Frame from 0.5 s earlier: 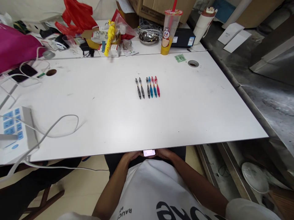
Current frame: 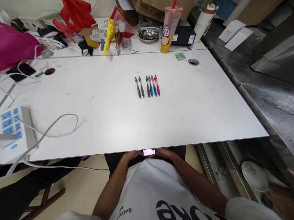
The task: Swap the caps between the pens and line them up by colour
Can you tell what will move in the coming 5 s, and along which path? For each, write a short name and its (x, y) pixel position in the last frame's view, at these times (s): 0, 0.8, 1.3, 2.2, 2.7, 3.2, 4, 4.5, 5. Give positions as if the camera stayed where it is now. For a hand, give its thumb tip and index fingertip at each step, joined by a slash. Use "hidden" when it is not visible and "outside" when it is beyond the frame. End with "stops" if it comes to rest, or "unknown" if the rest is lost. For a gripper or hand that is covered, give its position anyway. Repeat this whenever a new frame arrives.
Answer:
smartphone: (149, 152) (149, 152) (148, 152) (158, 151) (171, 113) (187, 62) (179, 52) stops
black gel pen: (142, 86) (142, 86) (142, 86) (142, 86) (142, 86) (142, 86) (142, 86) (142, 86) (137, 80)
right hand: (147, 146)/(144, 145) (146, 147)/(144, 144) (150, 152)/(146, 146) (157, 156)/(152, 148) unknown

